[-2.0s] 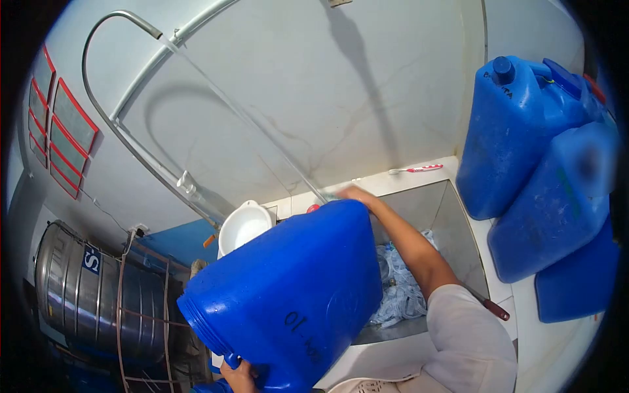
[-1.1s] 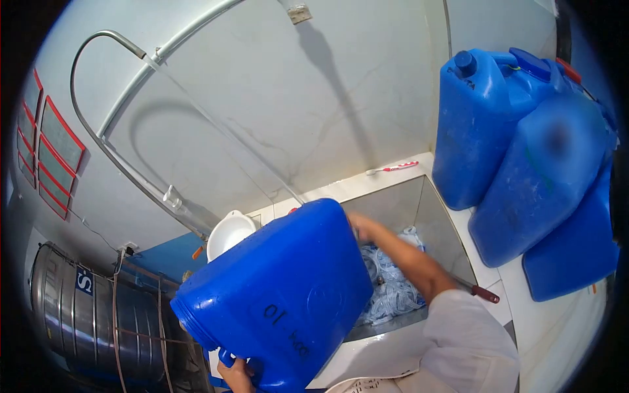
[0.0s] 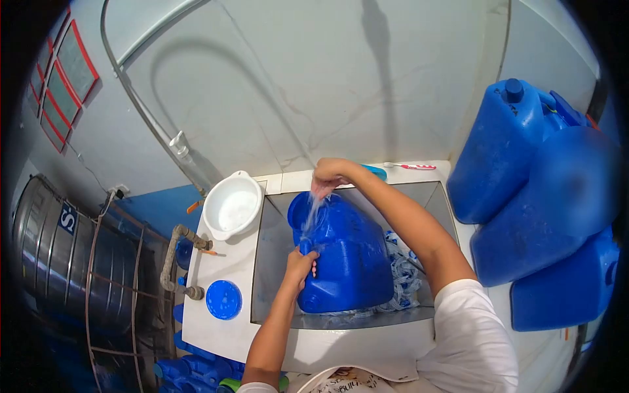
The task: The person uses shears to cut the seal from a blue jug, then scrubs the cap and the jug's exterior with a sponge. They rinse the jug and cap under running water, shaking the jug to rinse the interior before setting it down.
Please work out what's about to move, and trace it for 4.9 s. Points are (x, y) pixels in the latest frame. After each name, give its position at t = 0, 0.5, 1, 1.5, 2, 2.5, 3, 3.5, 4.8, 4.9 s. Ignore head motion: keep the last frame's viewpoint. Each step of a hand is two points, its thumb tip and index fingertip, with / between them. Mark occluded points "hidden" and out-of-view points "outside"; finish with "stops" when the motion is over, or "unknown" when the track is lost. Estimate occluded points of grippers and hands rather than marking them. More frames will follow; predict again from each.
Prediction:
large blue jug with black writing: (344, 257) (336, 245) (344, 247) (338, 267) (281, 241) (258, 260) (221, 242) (279, 238) (346, 267) (341, 262)
left hand: (318, 253)/(314, 249) (324, 225)/(312, 212) (340, 222)/(328, 214) (299, 259)/(307, 254) (251, 299)/(268, 291) (206, 326)/(229, 314) (182, 323)/(204, 307) (138, 306)/(154, 267) (338, 254)/(325, 239) (330, 251)/(317, 238)
right hand: (319, 186)/(315, 188) (314, 181)/(310, 183) (310, 172)/(308, 178) (324, 237)/(319, 213) (252, 134)/(269, 115) (251, 149)/(276, 131) (230, 131)/(259, 115) (368, 180)/(362, 180) (340, 233)/(338, 204) (330, 228)/(326, 208)

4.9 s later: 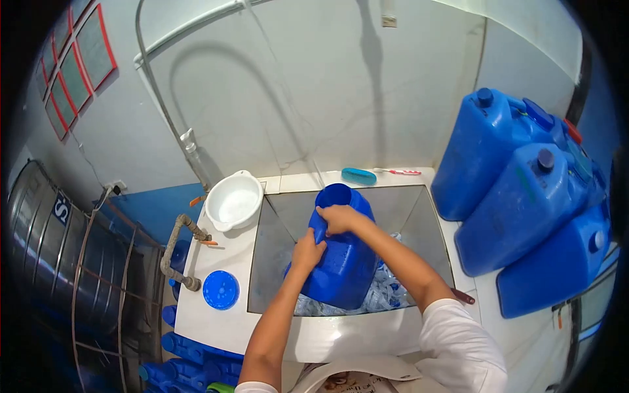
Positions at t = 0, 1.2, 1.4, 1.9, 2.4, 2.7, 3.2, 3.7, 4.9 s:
large blue jug with black writing: (336, 251) (332, 250) (337, 253) (289, 210) (277, 228) (250, 209) (342, 193) (394, 193) (398, 197)
orange valve lever: (210, 243) (210, 243) (210, 243) (210, 243) (210, 243) (210, 243) (210, 243) (203, 234) (196, 235)
left hand: (327, 240)/(315, 229) (315, 221)/(313, 230) (306, 241)/(310, 241) (260, 277)/(276, 272) (219, 308)/(235, 299) (195, 295)/(210, 284) (185, 207)/(198, 189) (198, 224)/(200, 226) (188, 223)/(187, 221)
right hand: (327, 219)/(323, 201) (320, 222)/(308, 205) (322, 228)/(314, 208) (269, 122)/(281, 104) (268, 124)/(287, 116) (264, 109)/(278, 104) (397, 210)/(387, 206) (391, 239)/(379, 231) (387, 240)/(377, 234)

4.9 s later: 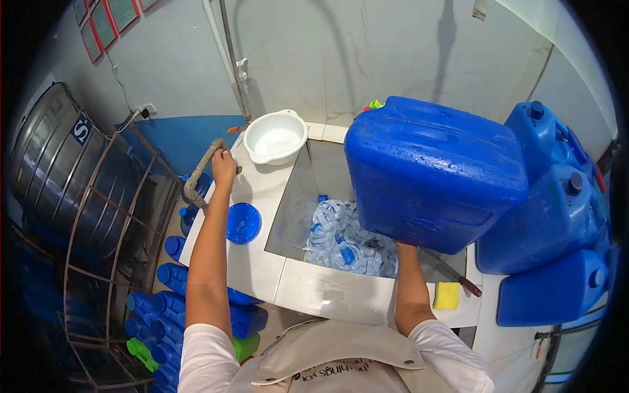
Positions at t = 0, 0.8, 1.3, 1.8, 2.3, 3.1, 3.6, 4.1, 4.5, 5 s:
large blue jug with black writing: (434, 175) (407, 160) (374, 221) (332, 238) (340, 239) stops
large round blue lid: (242, 223) (243, 223) (241, 209) (280, 159) (366, 165) (359, 140) (364, 147) (371, 151) (368, 147) (404, 163)
small blue screw cap: hidden hidden hidden hidden (251, 216) (251, 216) (251, 216) (251, 216) (248, 215) (369, 163)
orange valve lever: (229, 162) (243, 173) stops
left hand: (226, 148)/(224, 146) (262, 234)/(248, 196) (250, 214)/(235, 181) (278, 151)/(290, 154) (363, 139)/(366, 145) (363, 162)/(366, 160) (367, 160)/(367, 155) (321, 171)/(319, 162) (260, 215)/(257, 206) (374, 156)/(372, 157)
right hand: (415, 212)/(408, 204) (465, 206)/(458, 194) (410, 193)/(423, 183) (331, 233)/(339, 226) (366, 128)/(364, 130) (366, 125)/(366, 128) (368, 127)/(365, 127) (375, 168)/(369, 162) (376, 168)/(367, 160) (410, 154)/(411, 147)

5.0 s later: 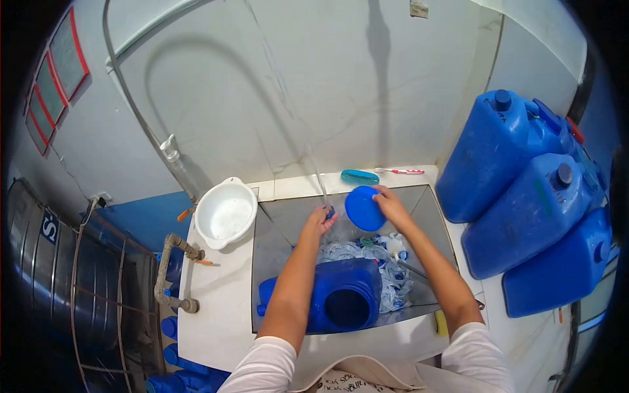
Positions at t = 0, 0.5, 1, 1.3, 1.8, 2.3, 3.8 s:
large round blue lid: (366, 208) (371, 285) (361, 302) (400, 297) (399, 301) (398, 301) hidden
small blue screw cap: (329, 212) (312, 241) (264, 289) (292, 312) (290, 317) (300, 320) hidden
left hand: (333, 203)/(331, 203) (313, 236)/(314, 237) (267, 286)/(267, 274) (299, 312)/(293, 304) (303, 326)/(298, 309) (315, 328)/(317, 311) unknown
right hand: (369, 198)/(368, 187) (373, 258)/(369, 257) (340, 309)/(344, 286) (380, 304)/(386, 281) (381, 302)/(386, 281) (385, 296)/(391, 277) unknown

